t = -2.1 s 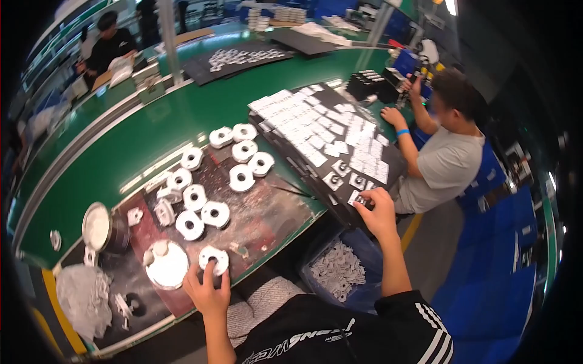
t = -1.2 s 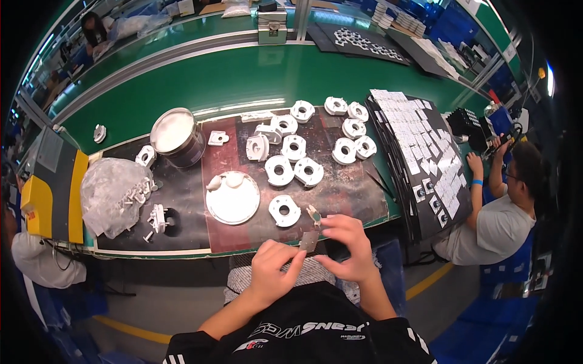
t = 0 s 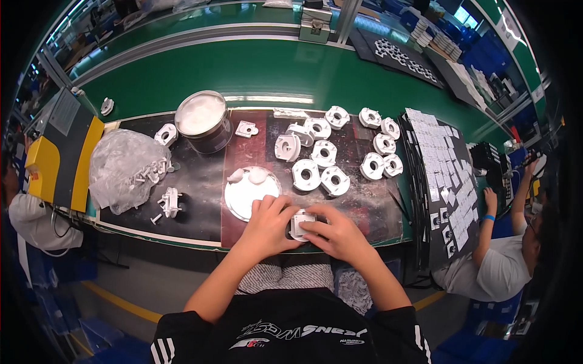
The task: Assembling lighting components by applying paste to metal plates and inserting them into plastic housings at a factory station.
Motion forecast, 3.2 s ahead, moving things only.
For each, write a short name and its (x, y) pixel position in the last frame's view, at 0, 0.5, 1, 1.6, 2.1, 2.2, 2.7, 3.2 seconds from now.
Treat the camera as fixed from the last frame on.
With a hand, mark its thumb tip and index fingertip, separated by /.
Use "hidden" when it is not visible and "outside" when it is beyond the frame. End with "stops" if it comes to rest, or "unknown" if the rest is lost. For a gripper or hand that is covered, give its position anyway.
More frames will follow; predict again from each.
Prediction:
white flat-headed plastic pin: (156, 218) (156, 218) (156, 218) (156, 218) (158, 221) (154, 221) (265, 250) (287, 185)
left hand: (297, 240)/(298, 210) (295, 243)/(298, 212) (295, 244)/(297, 211) (150, 206)/(145, 200) (161, 223)/(157, 221) (156, 225)/(153, 223) (263, 256)/(260, 244) (229, 216)/(222, 209)
right hand: (308, 238)/(305, 225) (307, 240)/(305, 227) (308, 241)/(304, 224) (333, 226)/(334, 217) (336, 224)/(335, 217) (339, 223)/(338, 217) (269, 255)/(266, 244) (297, 185)/(297, 180)

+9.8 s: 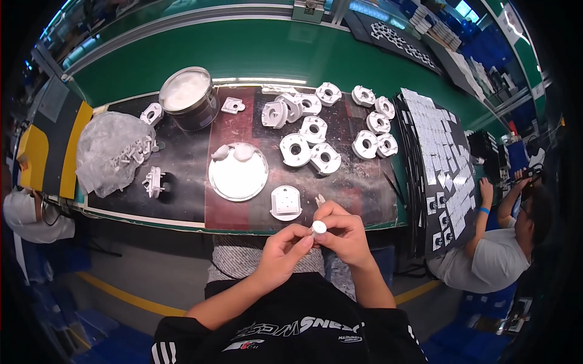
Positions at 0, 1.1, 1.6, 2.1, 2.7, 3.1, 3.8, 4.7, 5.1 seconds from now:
white round plastic housing: (286, 204) (297, 211) (298, 217) (297, 216) (294, 217) (295, 218) (295, 218) (296, 218) (296, 224)
square metal LED plate: (287, 201) (298, 210) (301, 213) (300, 214) (297, 215) (298, 215) (298, 215) (299, 215) (299, 221)
white flat-headed plastic pin: (318, 228) (324, 197) (309, 193) (310, 194) (309, 199) (309, 201) (309, 196) (308, 197) (310, 205)
left hand: (308, 240)/(315, 238) (305, 227)/(291, 192) (307, 229)/(295, 196) (306, 230)/(295, 196) (303, 234)/(295, 198) (303, 235)/(295, 199) (302, 235)/(295, 198) (303, 233)/(296, 198) (303, 242)/(297, 206)
right hand: (313, 237)/(310, 231) (321, 204)/(318, 198) (309, 199)/(306, 192) (309, 199)/(309, 194) (309, 202)/(309, 196) (309, 205)/(310, 199) (308, 203)/(308, 198) (308, 204)/(305, 197) (312, 209)/(307, 202)

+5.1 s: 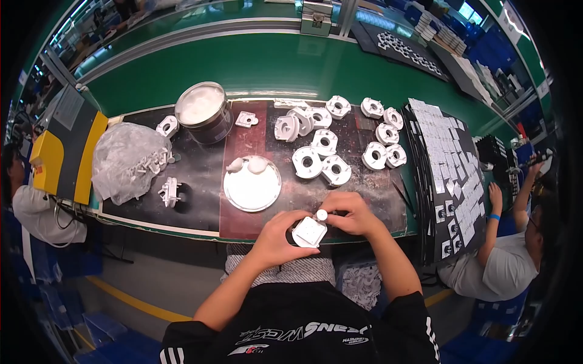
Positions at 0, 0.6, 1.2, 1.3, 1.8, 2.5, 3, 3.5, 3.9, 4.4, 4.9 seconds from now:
white round plastic housing: (308, 234) (313, 245) (293, 236) (256, 213) (160, 88) (168, 80) stops
square metal LED plate: (311, 231) (316, 242) (296, 234) (257, 211) (161, 86) (168, 77) stops
white flat-headed plastic pin: (322, 216) (326, 227) (303, 222) (265, 197) hidden hidden hidden hidden hidden hidden hidden
white round plastic housing: (374, 156) (374, 156) (374, 156) (374, 156) (374, 156) (374, 165) (321, 223) (305, 214) (304, 207) (313, 207) (313, 207)
square metal LED plate: (446, 248) (446, 248) (446, 248) (446, 248) (446, 248) (446, 248) (446, 248) (446, 248) (444, 250) (347, 260) (332, 251)
left hand: (314, 251)/(309, 216) (320, 264)/(319, 224) (301, 256)/(294, 215) (265, 233)/(249, 187) (167, 96)/(155, 82) (141, 121)/(135, 102) (320, 249)/(316, 197) (308, 224)/(304, 198) (296, 214)/(294, 187) (339, 248)/(342, 255) (322, 244)/(338, 246)
right hand: (323, 219)/(319, 212) (334, 230)/(329, 225) (327, 210)/(322, 205) (337, 209)/(332, 206) (348, 229)/(346, 227) (362, 190)/(381, 147) (313, 248)/(328, 202) (424, 247)/(437, 240) (437, 252)/(452, 243) (346, 270)/(361, 246) (324, 269)/(342, 232)

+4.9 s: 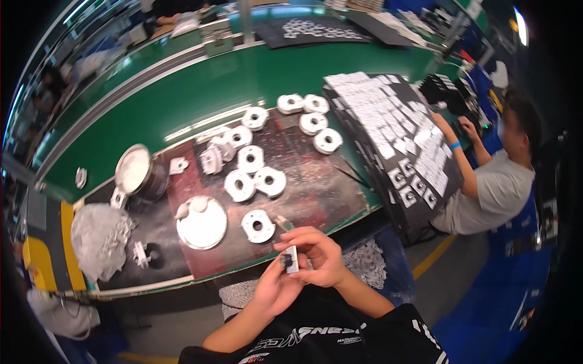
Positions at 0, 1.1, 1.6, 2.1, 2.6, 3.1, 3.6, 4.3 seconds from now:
square metal LED plate: (291, 259) (260, 224) (263, 225) (262, 226) (261, 224) (255, 227) stops
left hand: (281, 256)/(296, 252) (270, 239)/(244, 207) (270, 241)/(248, 210) (269, 241)/(249, 212) (267, 241)/(247, 214) (130, 258)/(122, 251) (133, 236)/(129, 234) (185, 239)/(166, 225)
right hand: (289, 279)/(289, 241) (269, 236)/(261, 225) (270, 237)/(261, 227) (270, 238)/(260, 230) (266, 237)/(259, 228) (265, 243)/(255, 228) (213, 261)/(203, 251) (183, 237)/(174, 230)

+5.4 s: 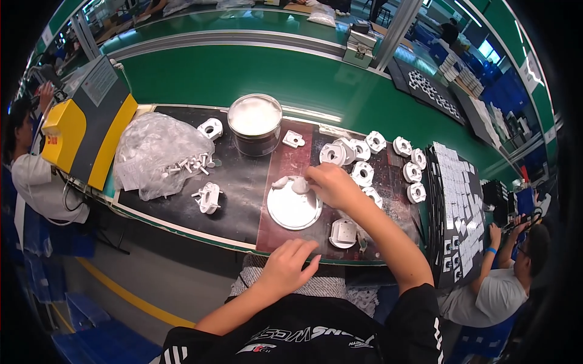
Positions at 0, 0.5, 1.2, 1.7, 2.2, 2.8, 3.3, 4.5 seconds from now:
white round plastic housing: (343, 234) (343, 234) (345, 235) (345, 235) (345, 236) (345, 236) (346, 238) (304, 98)
square metal LED plate: (345, 232) (345, 232) (347, 233) (347, 234) (347, 234) (348, 235) (348, 237) (305, 96)
white flat-headed plastic pin: (307, 184) (357, 205) (356, 215) (357, 218) (353, 219) (352, 222) (351, 226) (306, 91)
left hand: (316, 258)/(315, 246) (338, 258)/(330, 226) (349, 248)/(338, 213) (348, 249)/(338, 214) (349, 249)/(339, 214) (349, 249)/(339, 213) (348, 251)/(341, 216) (313, 108)/(296, 84)
right hand: (311, 184)/(311, 179) (353, 212)/(361, 198) (355, 221)/(366, 213) (355, 222)/(363, 215) (354, 223)/(362, 215) (355, 224)/(361, 217) (354, 227)/(355, 222) (401, 202)/(426, 180)

